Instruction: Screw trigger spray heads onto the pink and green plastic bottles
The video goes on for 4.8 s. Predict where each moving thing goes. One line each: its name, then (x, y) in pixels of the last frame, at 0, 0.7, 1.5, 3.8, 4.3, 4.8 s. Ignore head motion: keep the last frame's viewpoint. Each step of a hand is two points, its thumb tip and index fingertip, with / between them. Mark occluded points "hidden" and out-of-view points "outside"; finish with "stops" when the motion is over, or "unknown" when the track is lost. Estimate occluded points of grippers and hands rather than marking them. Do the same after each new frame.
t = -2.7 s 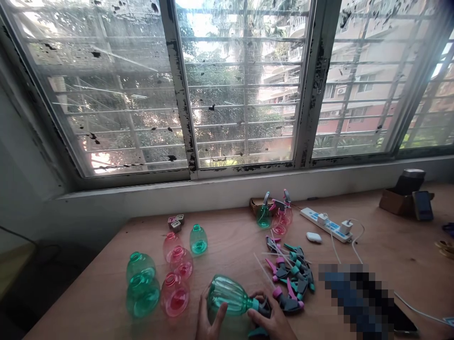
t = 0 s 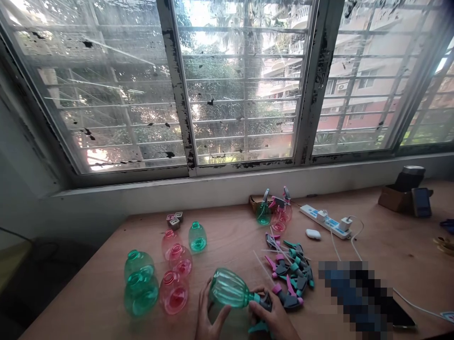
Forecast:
green plastic bottle: (231, 289) (232, 288) (232, 293) hidden hidden outside
green and grey spray head: (262, 306) (264, 300) (263, 305) hidden hidden outside

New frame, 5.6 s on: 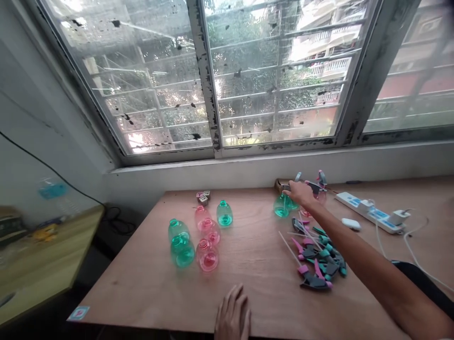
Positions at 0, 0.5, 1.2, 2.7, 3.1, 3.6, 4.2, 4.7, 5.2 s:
pink plastic bottle: (207, 255) (207, 255) (207, 255) (248, 255) (251, 257) (262, 262) (263, 262) (265, 261) (264, 265)
pink and grey spray head: (314, 280) (314, 280) (301, 275) (305, 280) (302, 277) (296, 277) (298, 281) stops
left hand: (246, 310)/(249, 297) (222, 287)/(215, 275) (270, 284)/(251, 254) (244, 267)/(237, 247) (247, 269)/(239, 248) (259, 273)/(245, 252) (258, 274)/(246, 257) stops
right hand: (283, 191)/(289, 189) (289, 196)/(296, 188) (290, 289)/(296, 264) (307, 271)/(299, 264) (301, 270)/(294, 264) (294, 270)/(287, 268) (289, 276)/(285, 270) (285, 280)/(285, 275) (285, 279)/(285, 274)

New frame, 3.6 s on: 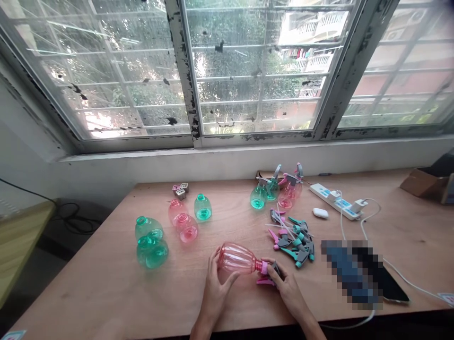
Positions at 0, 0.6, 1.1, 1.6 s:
right hand: (268, 264)/(262, 262) (264, 271)/(260, 264) (260, 274)/(260, 269) (259, 273)/(260, 267)

